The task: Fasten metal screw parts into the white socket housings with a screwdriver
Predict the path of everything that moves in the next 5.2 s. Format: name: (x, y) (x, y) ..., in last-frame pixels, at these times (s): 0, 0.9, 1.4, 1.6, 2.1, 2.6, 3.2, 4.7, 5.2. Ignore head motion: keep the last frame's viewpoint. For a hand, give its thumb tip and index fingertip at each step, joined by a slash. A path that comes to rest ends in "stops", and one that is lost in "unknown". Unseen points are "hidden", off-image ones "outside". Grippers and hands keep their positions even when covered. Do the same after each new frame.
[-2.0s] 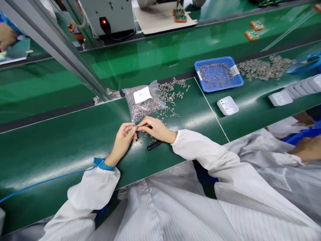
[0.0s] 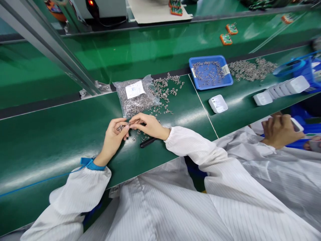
left hand: (130, 126)/(125, 120) (129, 127)/(127, 125) (129, 127)/(122, 123) (131, 128)/(122, 124) (131, 129)/(121, 125) (129, 128)/(124, 122) (129, 127)/(127, 126) (132, 129)/(130, 128) (130, 127)/(123, 124)

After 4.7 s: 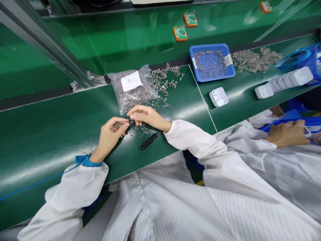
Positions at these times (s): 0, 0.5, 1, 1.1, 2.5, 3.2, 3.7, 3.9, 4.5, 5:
bunch of small metal parts: (118, 125) (116, 125) (117, 125) (114, 124) (123, 123) (122, 122) (122, 125) (124, 128) (126, 131) (129, 129)
left hand: (129, 124)/(127, 122) (127, 122)/(120, 118) (128, 124)/(118, 121) (127, 123)/(117, 121) (127, 122)/(124, 117) (126, 126)/(121, 116) (127, 132)/(125, 117) (129, 134)/(128, 115) (127, 133)/(134, 116) (134, 132)/(132, 113)
right hand: (130, 117)/(127, 116) (129, 121)/(128, 118) (128, 126)/(124, 123) (129, 126)/(125, 122) (230, 42)/(213, 42) (135, 127)/(127, 123) (129, 126)/(125, 122) (130, 123)/(132, 121) (137, 117)/(132, 118) (131, 128)/(127, 127)

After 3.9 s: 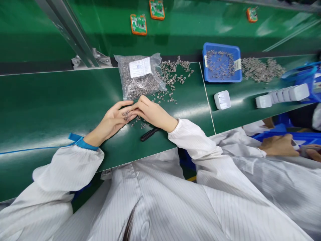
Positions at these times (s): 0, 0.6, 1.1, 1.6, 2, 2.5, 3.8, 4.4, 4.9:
bunch of small metal parts: (126, 115) (128, 119) (131, 118) (132, 117) (131, 111) (134, 112) (134, 123) (202, 66) hidden
left hand: (131, 123)/(132, 103) (129, 122)/(138, 105) (137, 121)/(136, 102) (136, 118)/(138, 106) (134, 111)/(135, 110) (136, 113)/(135, 112) (141, 125)/(140, 112) (123, 113)/(117, 104) (131, 109)/(124, 96)
right hand: (133, 111)/(135, 110) (143, 106)/(137, 106) (133, 117)/(129, 116) (135, 115)/(131, 114) (134, 111)/(131, 109) (134, 110)/(134, 109) (131, 108)/(128, 120) (230, 44)/(199, 40) (173, 71)/(190, 44)

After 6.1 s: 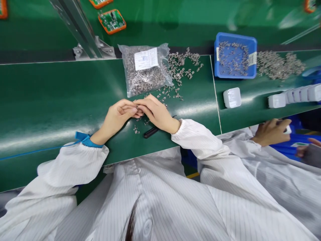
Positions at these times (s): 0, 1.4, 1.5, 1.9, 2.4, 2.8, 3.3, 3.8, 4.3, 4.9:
small cluster of metal screw parts: (137, 107) (139, 112) (139, 112) (141, 114) (141, 110) (141, 108) stops
left hand: (139, 109)/(136, 107) (141, 115)/(136, 112) (142, 115)/(136, 113) (145, 119)/(138, 116) (142, 114)/(134, 112) (141, 112)/(135, 110) (140, 112)/(136, 110) (139, 110)/(134, 106) (141, 112)/(136, 109) (139, 111)/(137, 107)
right hand: (140, 107)/(133, 103) (140, 112)/(140, 113) (141, 112)/(140, 113) (142, 114)/(140, 114) (143, 110)/(143, 111) (142, 108)/(144, 108) (140, 109)/(142, 108) (143, 106)/(144, 106) (142, 105)/(145, 105) (142, 103)/(144, 104)

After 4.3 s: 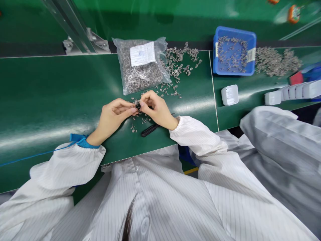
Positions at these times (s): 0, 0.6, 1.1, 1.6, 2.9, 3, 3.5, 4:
right hand: (139, 103)/(142, 103) (139, 101)/(141, 102) (139, 104)/(142, 105) (135, 111)/(132, 105) (136, 105)/(136, 108) stops

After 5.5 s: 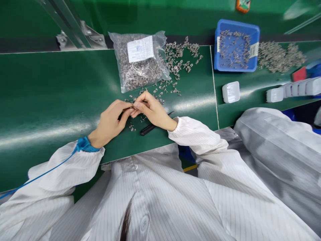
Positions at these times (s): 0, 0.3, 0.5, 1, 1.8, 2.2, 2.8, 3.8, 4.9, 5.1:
small cluster of metal screw parts: (133, 106) (132, 106) (132, 107) (134, 108) (133, 106) (137, 111) (142, 94) (134, 122) (137, 110) (135, 111)
left hand: (131, 110)/(134, 108) (132, 111)/(134, 107) (133, 112)/(133, 107) (133, 114)/(134, 111) (133, 109)/(133, 105) (135, 116)/(133, 114) (130, 113)/(133, 92) (133, 125)/(131, 111) (132, 113)/(131, 112) (133, 112)/(129, 111)
right hand: (134, 104)/(137, 105) (133, 105)/(138, 106) (132, 103)/(138, 105) (134, 102)/(138, 105) (132, 106)/(138, 103) (133, 100)/(133, 97) (137, 85)/(138, 86) (141, 125)/(137, 121) (139, 110)/(139, 103) (135, 112)/(132, 108)

